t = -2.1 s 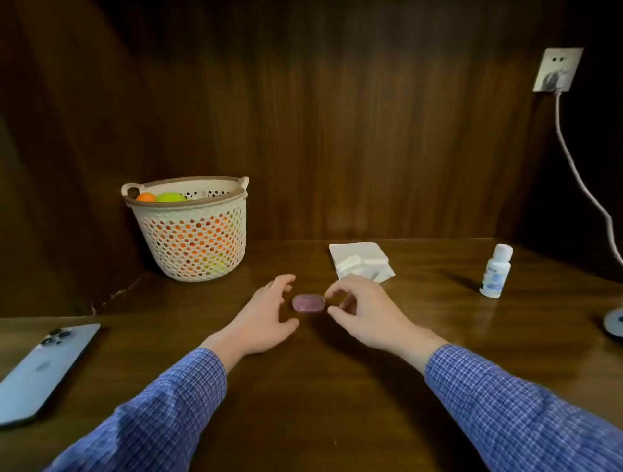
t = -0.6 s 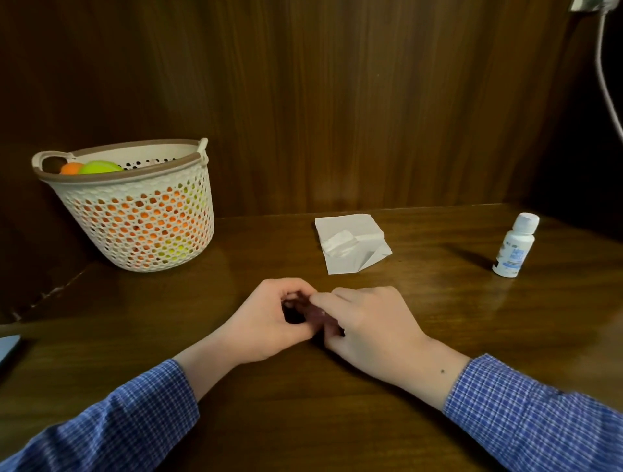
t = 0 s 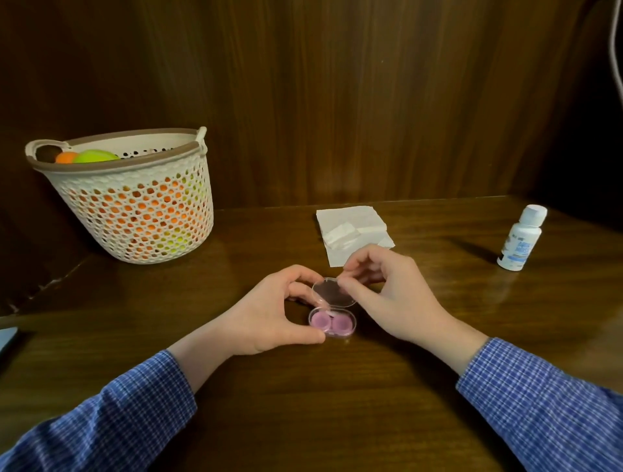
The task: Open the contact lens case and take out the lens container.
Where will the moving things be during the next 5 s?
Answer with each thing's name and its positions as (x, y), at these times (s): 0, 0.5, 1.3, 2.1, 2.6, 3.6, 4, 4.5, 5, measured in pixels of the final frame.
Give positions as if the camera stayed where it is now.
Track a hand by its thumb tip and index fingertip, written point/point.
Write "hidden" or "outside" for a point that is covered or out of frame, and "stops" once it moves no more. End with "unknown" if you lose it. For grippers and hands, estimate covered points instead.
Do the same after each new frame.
clear plastic outer lens case: (332, 316) (329, 311) (326, 307) (326, 306) (320, 305) (291, 285) (281, 279) stops
translucent two-well lens container: (332, 324) (330, 319) (328, 318) (326, 315) (352, 298) (348, 318) (346, 318) (337, 322) (334, 328)
pink round lens cap: (342, 322) (340, 317) (337, 315) (336, 313) (363, 297) (355, 311) (354, 310) (345, 317) (345, 324)
pink round lens cap: (321, 321) (320, 317) (319, 315) (316, 312) (342, 295) (341, 323) (339, 321) (330, 323) (324, 326)
left hand: (325, 335)/(326, 283) (326, 332)/(319, 275) (326, 330)/(321, 277) (326, 327)/(323, 283) (318, 317)/(319, 287) (290, 284)/(291, 285) (281, 273)/(281, 269) (337, 328)/(339, 321) (332, 330)/(334, 327)
right hand: (338, 278)/(343, 270) (341, 278)/(345, 274) (328, 315)/(333, 312) (332, 309)/(336, 306) (355, 296)/(357, 289) (348, 306)/(343, 301) (347, 305)/(342, 300) (341, 308)/(337, 310) (335, 329)/(332, 322)

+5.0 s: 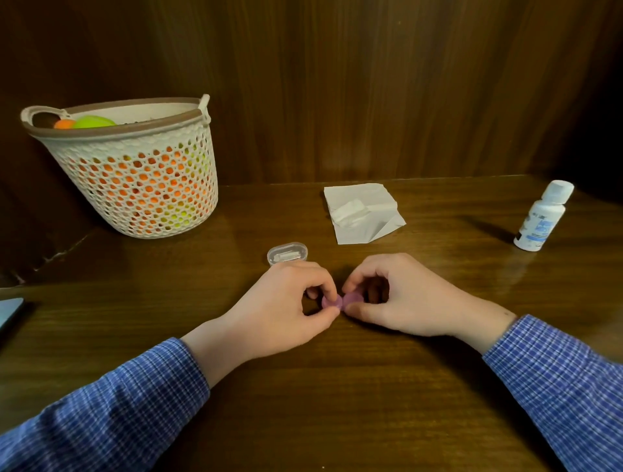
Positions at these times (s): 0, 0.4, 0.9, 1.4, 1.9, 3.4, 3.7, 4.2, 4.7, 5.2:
translucent two-well lens container: (343, 304) (335, 307) (335, 309) (335, 311) (338, 318) stops
pink round lens cap: (353, 301) (346, 305) (346, 307) (347, 308) (349, 314) stops
pink round lens cap: (331, 303) (324, 306) (325, 310) (325, 315) (326, 320) (337, 317) stops
left hand: (339, 307)/(342, 304) (335, 311)/(339, 303) (335, 311)/(342, 301) (333, 312)/(340, 303) (342, 327)/(343, 319) stops
right hand: (343, 306)/(340, 299) (332, 316)/(337, 305) (329, 315)/(337, 310) (332, 318)/(342, 313) (340, 325)/(334, 295) (342, 324)/(336, 284) (347, 323)/(337, 289) (347, 327)/(338, 286) (346, 330)/(338, 290) (343, 333)/(335, 290)

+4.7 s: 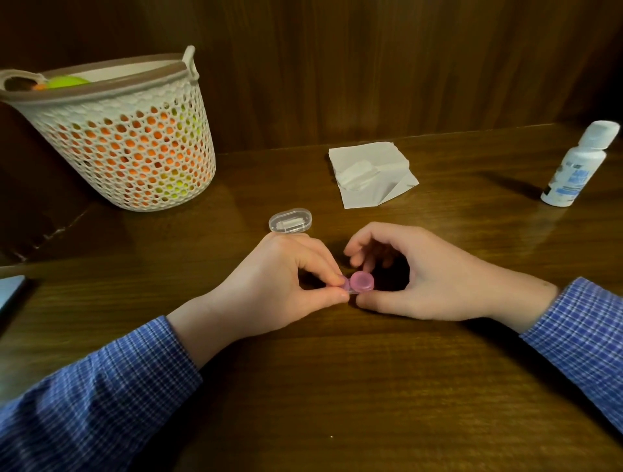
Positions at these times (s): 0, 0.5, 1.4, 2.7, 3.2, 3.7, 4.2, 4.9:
pink round lens cap: (362, 281) (362, 282) (368, 245) hidden hidden hidden hidden (379, 236)
pink round lens cap: (345, 285) (344, 285) (345, 285) (339, 287) (347, 291) (356, 288) stops
left hand: (347, 290)/(351, 281) (347, 291)/(351, 281) (347, 291)/(352, 280) (352, 299)/(362, 238) (346, 298)/(360, 238) (352, 290)/(354, 249) (350, 293)/(353, 245) (349, 295)/(351, 262)
right hand: (354, 296)/(344, 255) (351, 300)/(341, 255) (371, 253)/(352, 230) (361, 300)/(355, 248) (362, 282)/(358, 246) (348, 305)/(344, 253) (350, 301)/(344, 257) (342, 305)/(353, 297)

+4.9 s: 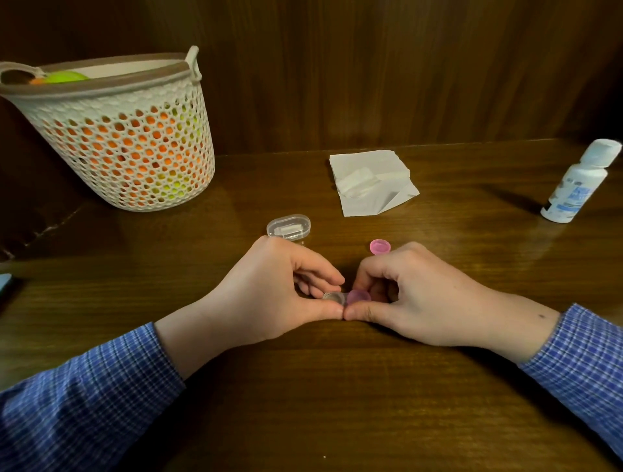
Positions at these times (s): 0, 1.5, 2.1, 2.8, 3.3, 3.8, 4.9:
right hand: (339, 317)/(350, 308) (353, 308)/(338, 260) (352, 309)/(339, 256) (355, 309)/(340, 261) (352, 311)/(341, 260) (356, 310)/(341, 264) (349, 312)/(341, 275)

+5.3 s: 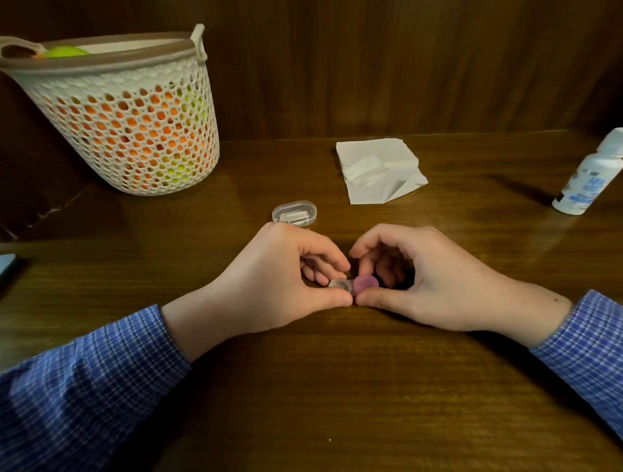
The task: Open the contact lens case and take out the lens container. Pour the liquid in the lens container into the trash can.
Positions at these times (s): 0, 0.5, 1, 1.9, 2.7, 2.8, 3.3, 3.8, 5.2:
pink round lens cap: (365, 284) (366, 284) (366, 284) (367, 284) (420, 228) (416, 233) hidden hidden hidden
right hand: (353, 299)/(347, 258) (360, 295)/(347, 261) (363, 295)/(345, 265) (358, 296)/(348, 258) (413, 230)/(416, 223) (410, 235)/(412, 228) (382, 269)/(379, 221) (358, 300)/(349, 240) unknown

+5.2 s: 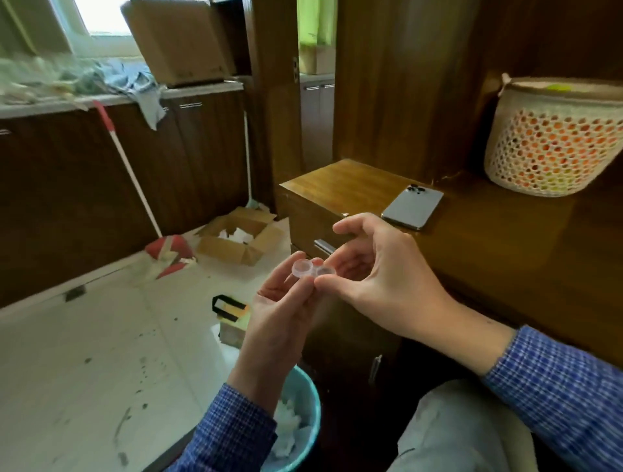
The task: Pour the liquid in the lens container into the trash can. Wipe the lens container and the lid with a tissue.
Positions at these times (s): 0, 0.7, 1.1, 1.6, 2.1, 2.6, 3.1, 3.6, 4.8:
translucent two-well lens container: (313, 270) (240, 330) (259, 318) (282, 304) (608, 215) outside outside outside outside
left hand: (312, 276)/(306, 252) (237, 339)/(239, 317) (255, 358)/(267, 348) (286, 306)/(282, 292) (611, 212)/(601, 190) outside outside outside outside
right hand: (309, 280)/(329, 226) (255, 301)/(263, 279) (278, 289)/(284, 273) (325, 274)/(328, 255) outside outside outside outside outside

